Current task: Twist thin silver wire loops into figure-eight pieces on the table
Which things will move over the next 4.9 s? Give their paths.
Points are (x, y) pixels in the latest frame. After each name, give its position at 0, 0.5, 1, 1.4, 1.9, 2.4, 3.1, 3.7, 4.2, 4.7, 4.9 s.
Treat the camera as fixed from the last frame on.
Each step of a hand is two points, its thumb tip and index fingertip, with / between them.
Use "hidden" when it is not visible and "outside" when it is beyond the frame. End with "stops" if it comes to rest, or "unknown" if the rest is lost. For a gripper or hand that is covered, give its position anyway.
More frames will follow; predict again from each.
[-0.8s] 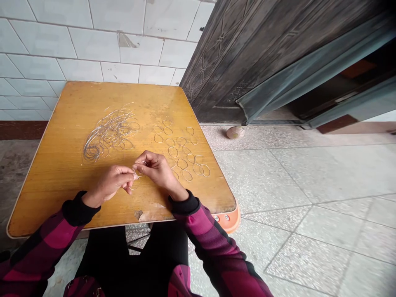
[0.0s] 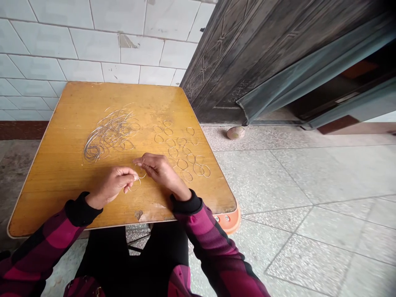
thin silver wire piece: (139, 173) (140, 173) (136, 166) (138, 169) (140, 171) (132, 161) (136, 161) (134, 168) stops
left hand: (138, 177)/(135, 183) (138, 177)/(135, 184) (136, 172)/(131, 177) (137, 174)/(131, 180) (139, 176)/(134, 181) (134, 166)/(131, 170) (128, 165)/(128, 154) (127, 167)/(131, 155) (127, 165)/(134, 156) (126, 158)/(125, 162) (131, 161)/(127, 168)
right hand: (139, 164)/(132, 165) (139, 165)/(131, 165) (138, 180)/(131, 152) (140, 175)/(131, 155) (142, 176)/(134, 166) (140, 169)/(138, 154) (142, 163)/(141, 167) (139, 167)/(138, 170) (138, 169)/(137, 172) (142, 164)/(142, 169) (141, 165)/(141, 170)

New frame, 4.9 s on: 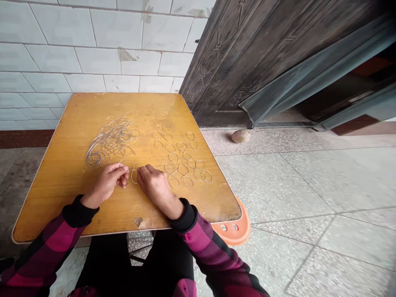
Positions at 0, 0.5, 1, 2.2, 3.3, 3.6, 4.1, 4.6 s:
thin silver wire piece: (134, 172) (133, 173) (135, 170) (155, 161) (153, 164) stops
left hand: (130, 167)/(126, 174) (130, 171)/(127, 176) (130, 168)/(129, 172) (134, 176)/(134, 174) (78, 159)/(79, 161) (84, 161)/(81, 165) (67, 157)/(67, 159) (80, 159)/(84, 158)
right hand: (139, 170)/(141, 176) (139, 172)/(140, 177) (141, 170)/(141, 175) (163, 166)/(162, 165) (145, 193)/(144, 197) (145, 194)/(145, 198) (144, 194)/(145, 198) (130, 191)/(126, 187)

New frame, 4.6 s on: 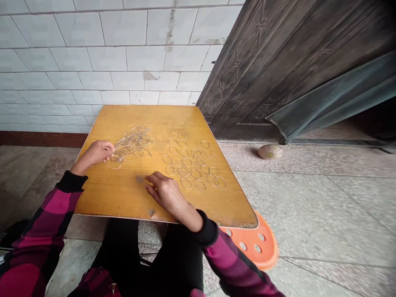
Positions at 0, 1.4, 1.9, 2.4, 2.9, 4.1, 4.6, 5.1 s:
thin silver wire piece: (115, 157) (139, 158) (144, 155) (140, 153) (134, 158) (133, 164) (134, 167) (159, 171)
left hand: (111, 154)/(113, 154) (139, 169)/(137, 160) (135, 174)/(134, 169) (131, 163)/(133, 164) (131, 161)/(132, 167) (132, 161)/(131, 166) (132, 162)/(131, 168) (150, 162)/(150, 161)
right hand: (148, 184)/(145, 181) (142, 157)/(139, 158) (150, 156)/(146, 152) (145, 164)/(137, 157) (141, 168)/(132, 161) (136, 167)/(133, 167) (133, 170)/(133, 169) (161, 174)/(156, 172)

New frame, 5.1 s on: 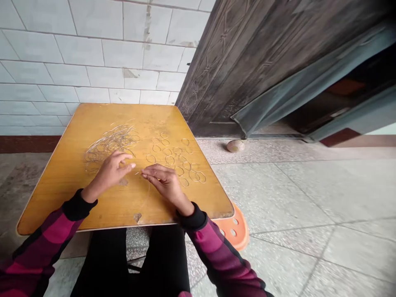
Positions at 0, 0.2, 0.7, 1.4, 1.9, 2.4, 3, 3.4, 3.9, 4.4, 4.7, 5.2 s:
thin silver wire piece: (142, 173) (148, 174) (146, 175) (142, 185) (141, 179) (147, 182) (148, 184) (145, 177) (144, 177) (143, 176) (142, 174) (142, 173)
left hand: (132, 164)/(132, 162) (139, 169)/(144, 167) (144, 172)/(146, 175) (143, 170)/(140, 171) (141, 169)/(140, 171) (148, 174)/(146, 181) (144, 174)/(144, 181) (143, 176)/(144, 182) (143, 178)/(143, 185) (142, 172)/(142, 179) (142, 171)/(142, 177) (141, 169)/(141, 173)
right hand: (144, 176)/(139, 174) (155, 180)/(148, 175) (151, 184)/(143, 175) (144, 192)/(136, 187) (153, 194)/(146, 190) (164, 178)/(154, 194) (152, 175)/(148, 166) (152, 179)/(144, 167) (150, 181)/(145, 172) (148, 175)/(144, 168) (148, 173)/(144, 166) (147, 172)/(144, 163)

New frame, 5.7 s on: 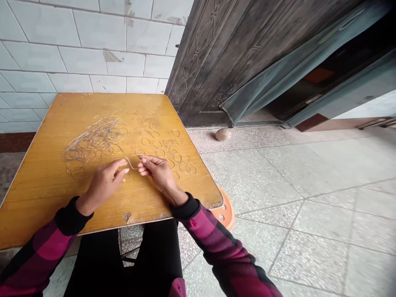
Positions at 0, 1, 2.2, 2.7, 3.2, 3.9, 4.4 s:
thin silver wire piece: (132, 166) (134, 168) (131, 165) (136, 173) (134, 168) (126, 170) (127, 171)
left hand: (127, 170)/(128, 165) (130, 175)/(129, 179) (128, 171)/(127, 176) (131, 178)/(127, 184) (131, 173)/(129, 176) (127, 166)/(125, 170) (128, 166)/(125, 173)
right hand: (142, 159)/(139, 157) (141, 167)/(134, 165) (133, 175)/(131, 158) (135, 187)/(128, 168) (135, 180)/(132, 162) (128, 172)/(130, 177) (127, 172)/(130, 177)

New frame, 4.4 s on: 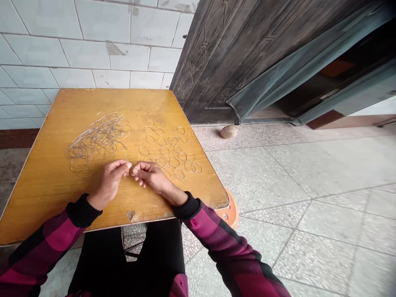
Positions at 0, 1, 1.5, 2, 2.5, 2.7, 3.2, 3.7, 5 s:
thin silver wire piece: (131, 169) (134, 167) (134, 170) (133, 173) (133, 173) (133, 172) (132, 166) (137, 164) (136, 177)
left hand: (131, 164)/(129, 171) (134, 167)/(134, 172) (134, 167)/(135, 172) (134, 170)/(134, 174) (133, 169)/(134, 173) (133, 167)/(132, 172) (131, 164)/(131, 168) (126, 162)/(125, 154) (129, 173)/(137, 167)
right hand: (131, 171)/(134, 176) (137, 166)/(132, 168) (136, 168)/(132, 161) (136, 171)/(128, 164) (135, 171)/(124, 162) (136, 170)/(129, 159) (135, 171)/(137, 173) (141, 168)/(143, 172) (136, 176)/(139, 180)

